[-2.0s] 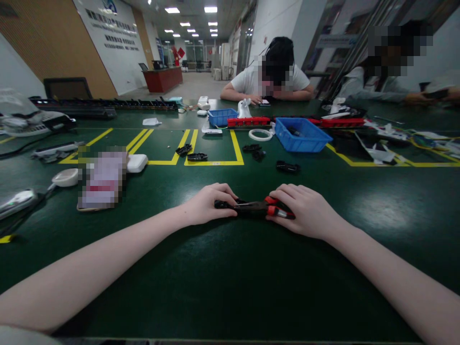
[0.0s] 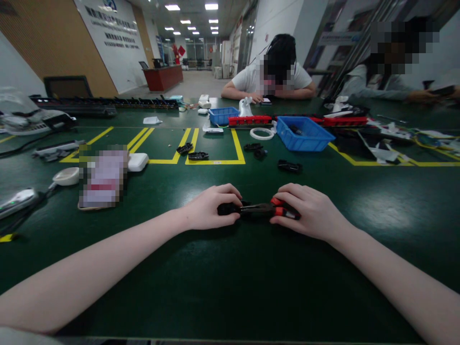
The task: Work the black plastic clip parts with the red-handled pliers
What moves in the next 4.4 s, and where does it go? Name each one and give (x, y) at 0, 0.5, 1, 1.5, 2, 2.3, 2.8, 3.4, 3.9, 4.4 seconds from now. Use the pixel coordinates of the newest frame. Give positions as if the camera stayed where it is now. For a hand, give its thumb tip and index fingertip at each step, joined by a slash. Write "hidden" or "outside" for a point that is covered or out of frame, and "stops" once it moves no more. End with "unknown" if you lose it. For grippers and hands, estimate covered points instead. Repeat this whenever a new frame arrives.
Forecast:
red-handled needle-nose pliers: (275, 208) (275, 205) (272, 207) (271, 208) (270, 209) (266, 209) (273, 208) stops
right hand: (271, 219)/(276, 201) (275, 208)/(274, 200) (272, 207)/(272, 204) (275, 202)/(272, 201) (271, 202)/(271, 204) (268, 203)/(269, 205) (276, 202)/(274, 202) stops

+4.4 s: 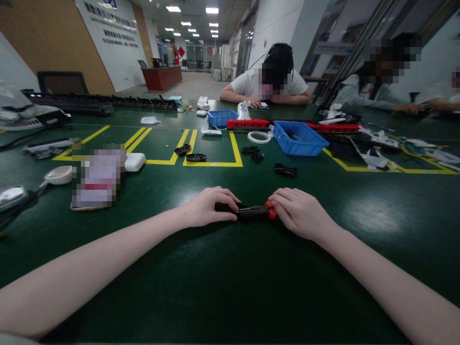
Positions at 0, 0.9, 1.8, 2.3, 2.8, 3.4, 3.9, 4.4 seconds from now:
right hand: (272, 203)/(270, 205) (273, 202)/(270, 205) (267, 216)/(272, 204) (266, 217)/(272, 212) (267, 217)/(273, 211) (272, 216)/(278, 208) (268, 217)/(274, 206) (265, 219)/(271, 209)

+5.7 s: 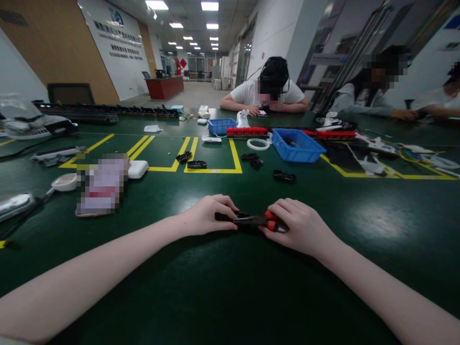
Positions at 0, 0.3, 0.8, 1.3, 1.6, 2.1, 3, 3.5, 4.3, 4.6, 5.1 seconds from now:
right hand: (265, 226)/(269, 215) (264, 222)/(268, 212) (266, 222)/(270, 210) (263, 224)/(269, 217) (264, 224)/(269, 218) (265, 216)/(267, 217) (271, 211)/(269, 214) stops

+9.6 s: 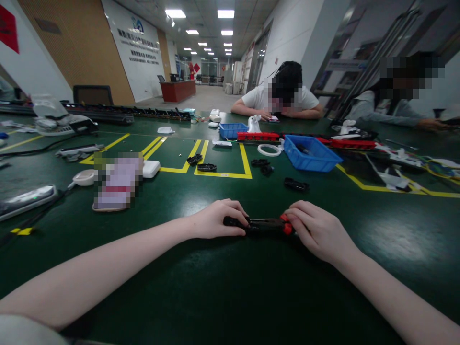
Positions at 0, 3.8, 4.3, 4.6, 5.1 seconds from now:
red-handled needle-nose pliers: (284, 224) (297, 217) stops

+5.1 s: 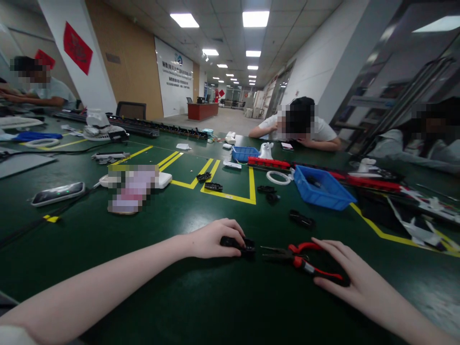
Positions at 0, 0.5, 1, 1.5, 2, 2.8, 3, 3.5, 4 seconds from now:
red-handled needle-nose pliers: (298, 257) (289, 254) (279, 231) (275, 251) (274, 254) (273, 257) stops
left hand: (240, 257)/(244, 250) (236, 254)/(245, 246) (236, 253)/(239, 248) (233, 252)/(237, 243) (233, 254)/(232, 249) (232, 254)/(235, 249) stops
right hand: (316, 273)/(310, 239) (307, 269)/(300, 240) (287, 244)/(290, 224) (283, 259)/(284, 237) (281, 265)/(279, 242) (280, 267)/(277, 246) (280, 268)/(277, 245) (285, 269)/(281, 246) (284, 270)/(279, 249)

